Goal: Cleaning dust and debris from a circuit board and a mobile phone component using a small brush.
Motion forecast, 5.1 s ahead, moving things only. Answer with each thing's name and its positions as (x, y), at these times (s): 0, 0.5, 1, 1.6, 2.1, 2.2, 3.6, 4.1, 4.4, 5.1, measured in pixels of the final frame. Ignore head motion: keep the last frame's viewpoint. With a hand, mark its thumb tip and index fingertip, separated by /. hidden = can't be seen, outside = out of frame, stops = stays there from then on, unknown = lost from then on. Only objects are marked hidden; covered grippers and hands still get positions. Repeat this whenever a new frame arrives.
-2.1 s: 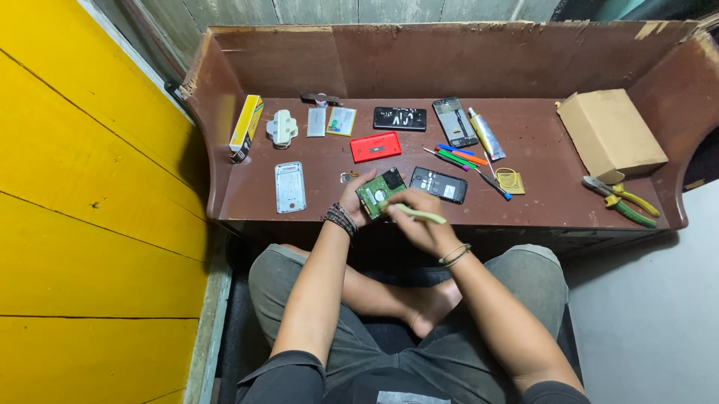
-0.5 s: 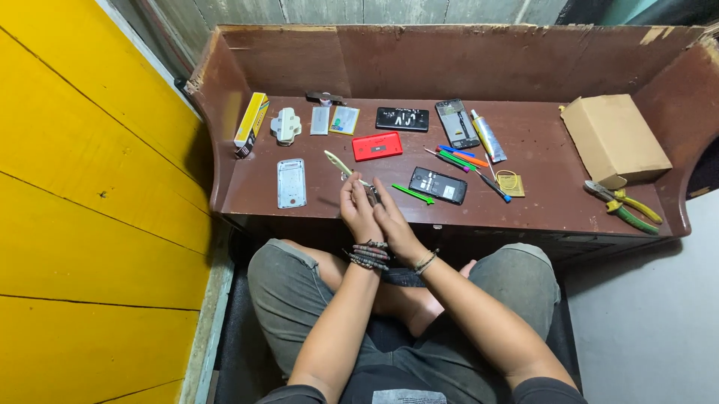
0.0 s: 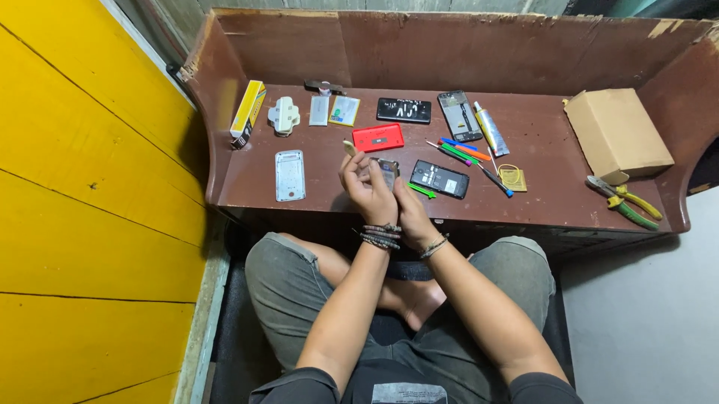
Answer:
small pale green brush: (354, 154) (355, 167) (365, 179) (363, 181) (353, 182) (364, 186) (363, 174) (353, 165) (365, 164) (371, 164)
hard drive with green circuit board: (388, 176) (402, 175) stops
left hand: (375, 160)/(365, 151) (358, 164)/(348, 156) (369, 178)/(370, 176) (369, 181)/(370, 175) (360, 181)/(362, 173) (376, 185)/(379, 174) (371, 172)/(373, 165) (362, 162)/(364, 154) (369, 163)/(371, 156) (382, 159)/(383, 150)
right hand: (397, 181)/(376, 178) (423, 157)/(392, 168) (423, 160)/(393, 172) (412, 169)/(398, 174) (411, 165)/(397, 172) (410, 168)/(399, 173) (413, 163)/(396, 172) (411, 163)/(397, 167) stops

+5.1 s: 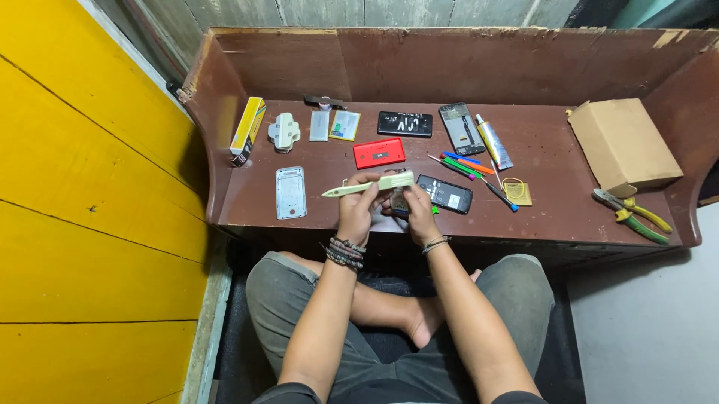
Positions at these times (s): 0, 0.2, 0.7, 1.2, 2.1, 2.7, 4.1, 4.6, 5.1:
small pale green brush: (367, 186) (350, 183) (347, 180) (350, 176) (352, 185) (346, 196) (367, 213) (361, 211) (357, 214)
left hand: (378, 182)/(379, 173) (356, 179)/(356, 172) (354, 176)/(353, 168) (359, 173)/(359, 165) (358, 183)/(360, 175) (354, 192)/(357, 187) (375, 211)/(378, 204) (365, 210)/(368, 204) (363, 213)/(366, 206)

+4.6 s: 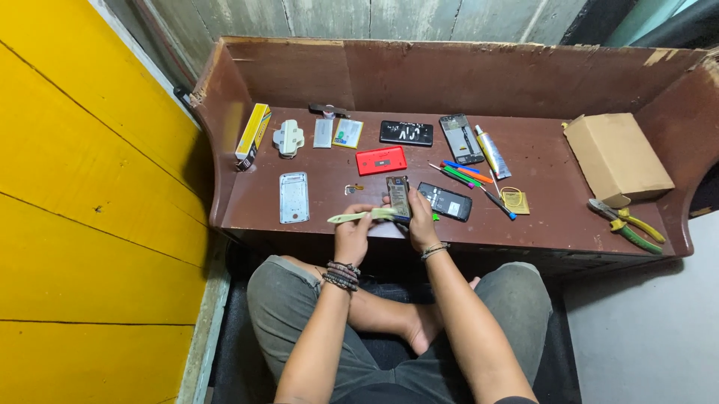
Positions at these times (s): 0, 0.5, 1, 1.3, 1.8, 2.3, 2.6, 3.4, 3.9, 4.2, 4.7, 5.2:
small pale green brush: (364, 215) (360, 219) (371, 225) (370, 227) (374, 237) (373, 232) (370, 223) (360, 209) (362, 196) (374, 216) (374, 203) (366, 197)
left hand: (368, 215)/(371, 209) (366, 218)/(369, 211) (379, 225)/(383, 218) (379, 228)/(383, 221) (384, 239)/(389, 234) (379, 236)/(385, 231) (379, 223)/(384, 219) (369, 205)/(373, 198) (369, 194)/(374, 187) (387, 212)/(395, 209) (385, 200)/(393, 196) (377, 195)/(379, 187)

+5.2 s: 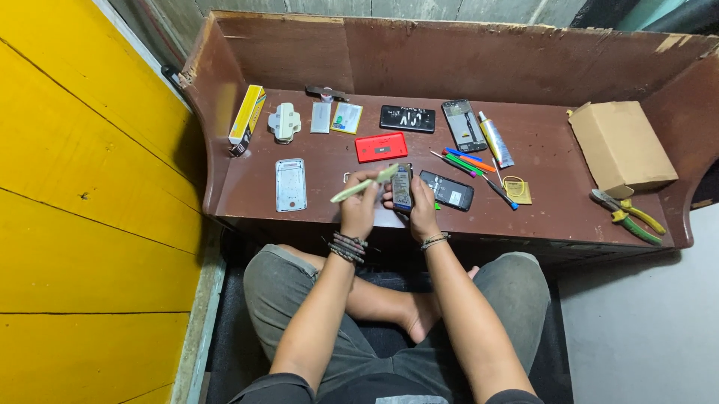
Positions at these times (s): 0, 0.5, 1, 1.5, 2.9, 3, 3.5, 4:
small pale green brush: (364, 185) (375, 183) (372, 184) (367, 204) (362, 206) (362, 197) (370, 221) (378, 231)
left hand: (375, 183)/(377, 175) (382, 180)/(390, 175) (379, 181)/(385, 181) (377, 208)/(385, 206) (373, 204)/(375, 200) (372, 193)/(375, 190) (385, 218)/(388, 216) (392, 226)/(395, 225)

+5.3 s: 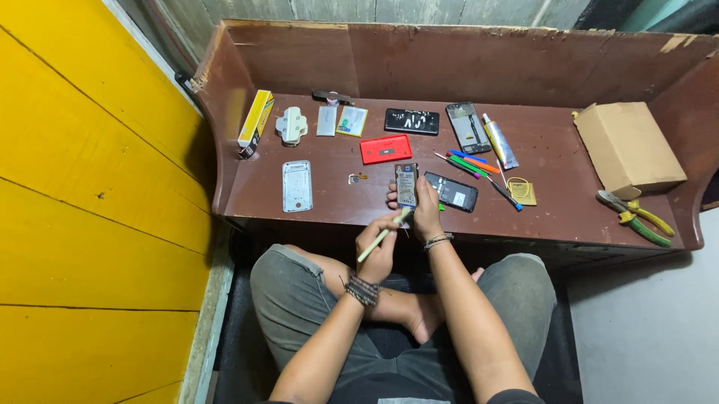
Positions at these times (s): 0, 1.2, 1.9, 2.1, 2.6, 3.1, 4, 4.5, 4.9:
small pale green brush: (383, 235) (361, 180) (360, 178) (346, 179) (360, 185) (364, 199) (376, 220) (388, 215) (404, 192)
hard drive with green circuit board: (407, 187) (406, 189) (404, 189) (403, 192) (388, 199) (381, 220) (389, 245) (386, 242) (383, 235)
left hand: (394, 229)/(398, 228) (370, 177)/(373, 171) (371, 177)/(372, 168) (353, 174)/(347, 167) (359, 182)/(364, 177) (376, 198)/(373, 189) (391, 227)/(392, 211) (389, 224)/(392, 207) (388, 219)/(394, 203)
right hand: (424, 174)/(401, 182) (426, 176)/(403, 182) (422, 177)/(402, 177) (419, 182)/(401, 179) (372, 208)/(395, 180) (392, 216)/(397, 192) (411, 229)/(406, 219) (412, 232)/(409, 211) (434, 210)/(429, 202)

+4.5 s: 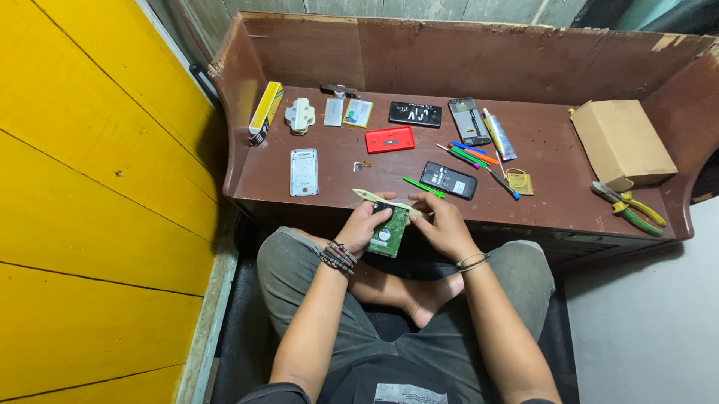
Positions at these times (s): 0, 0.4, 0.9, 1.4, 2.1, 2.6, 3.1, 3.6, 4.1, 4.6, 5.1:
small pale green brush: (390, 203) (406, 182) (438, 162) (400, 174) (420, 158) (412, 164) (434, 158) (434, 159) (434, 163) (439, 159) (413, 172)
hard drive with green circuit board: (388, 229) (385, 223) (374, 188) (377, 190) (376, 192) stops
left hand: (391, 211)/(394, 195) (390, 207)/(396, 192) (362, 163)/(375, 156) (360, 162)/(380, 155) (365, 159)/(386, 166) (370, 165)/(388, 171) (373, 162)/(394, 171) (371, 161)/(395, 160) (371, 161)/(395, 161) (370, 161)/(395, 163) (369, 166)/(386, 169)
right hand: (414, 220)/(411, 199) (436, 199)/(431, 191) (410, 175)/(412, 167) (389, 170)/(383, 164) (399, 170)/(400, 170) (394, 170)/(397, 171) (410, 167)/(411, 167) (415, 166)/(417, 169) (410, 172)/(411, 175) (415, 168)/(417, 182) (395, 172)/(390, 171)

